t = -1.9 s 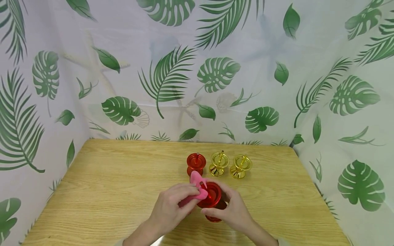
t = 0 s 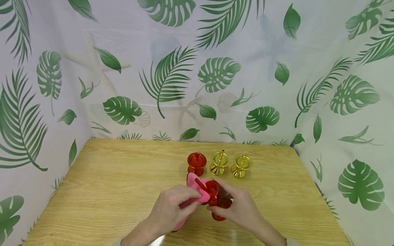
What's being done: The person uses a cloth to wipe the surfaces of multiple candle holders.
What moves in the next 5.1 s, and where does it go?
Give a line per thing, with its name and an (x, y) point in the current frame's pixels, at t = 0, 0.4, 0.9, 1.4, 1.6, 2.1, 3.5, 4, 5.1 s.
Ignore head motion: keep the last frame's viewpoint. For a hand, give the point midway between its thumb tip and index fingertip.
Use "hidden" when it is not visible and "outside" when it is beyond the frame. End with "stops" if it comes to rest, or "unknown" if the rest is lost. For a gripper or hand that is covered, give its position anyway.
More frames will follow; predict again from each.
pink cloth: (195, 191) (192, 205) (197, 194) (187, 214) (186, 209) (198, 192) (184, 198) (187, 182) (196, 196)
left hand: (208, 195) (214, 198) (209, 196) (204, 190) (202, 188) (211, 197) (196, 177) (197, 172) (209, 197)

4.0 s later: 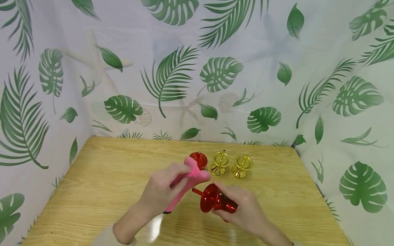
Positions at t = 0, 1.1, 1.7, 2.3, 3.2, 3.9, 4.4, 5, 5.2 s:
pink cloth: (188, 182) (197, 196) (190, 199) (197, 195) (199, 193) (189, 200) (199, 193) (175, 196) (176, 199)
left hand: (198, 173) (210, 198) (200, 195) (207, 196) (208, 197) (202, 192) (205, 193) (186, 175) (186, 177)
right hand: (218, 190) (212, 191) (214, 192) (212, 193) (213, 193) (217, 191) (213, 192) (216, 184) (217, 181)

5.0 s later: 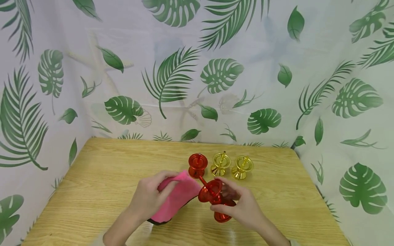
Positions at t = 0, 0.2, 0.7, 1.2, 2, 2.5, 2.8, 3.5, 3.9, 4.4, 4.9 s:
pink cloth: (175, 197) (177, 201) (186, 208) (187, 210) (189, 210) (188, 209) (188, 210) (190, 210) (189, 210) (180, 209) (173, 201)
red candle holder: (216, 198) (215, 195) (210, 193) (206, 192) (208, 189) (208, 191) (209, 191) (209, 189) (211, 189) (221, 186) (219, 195)
left hand: (187, 176) (186, 178) (197, 187) (201, 186) (206, 185) (202, 184) (202, 184) (204, 185) (202, 184) (191, 184) (183, 176)
right hand: (217, 185) (217, 182) (214, 179) (214, 179) (215, 176) (215, 178) (216, 177) (217, 176) (215, 181) (223, 182) (222, 188)

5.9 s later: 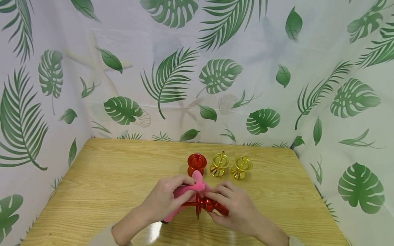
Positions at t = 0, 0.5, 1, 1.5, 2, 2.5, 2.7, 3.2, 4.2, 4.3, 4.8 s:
pink cloth: (187, 193) (190, 193) (198, 191) (192, 188) (198, 189) (187, 203) (184, 208) (198, 190) (196, 188) (199, 189) (188, 203)
red candle holder: (209, 205) (210, 204) (211, 203) (212, 198) (211, 202) (208, 210) (208, 211) (210, 205) (213, 201) (213, 202) (209, 210)
left hand: (202, 184) (205, 188) (203, 197) (203, 206) (203, 200) (204, 194) (203, 193) (203, 201) (205, 204) (205, 203) (204, 194)

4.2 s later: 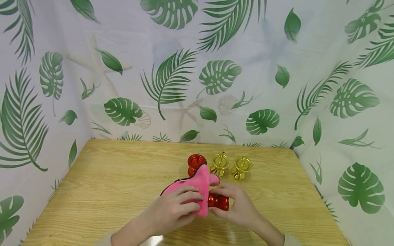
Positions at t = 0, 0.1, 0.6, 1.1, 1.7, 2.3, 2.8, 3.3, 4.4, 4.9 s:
pink cloth: (196, 188) (199, 189) (188, 203) (199, 190) (181, 210) (183, 206) (194, 213) stops
red candle holder: (213, 201) (213, 202) (209, 210) (212, 205) (210, 206) (215, 190) (208, 188) (208, 189) stops
left hand: (205, 205) (205, 203) (204, 194) (204, 204) (195, 187) (190, 182) (201, 186) (204, 184) (205, 187) (206, 187)
right hand: (213, 195) (213, 196) (212, 202) (212, 198) (215, 199) (220, 182) (214, 180) (215, 183) stops

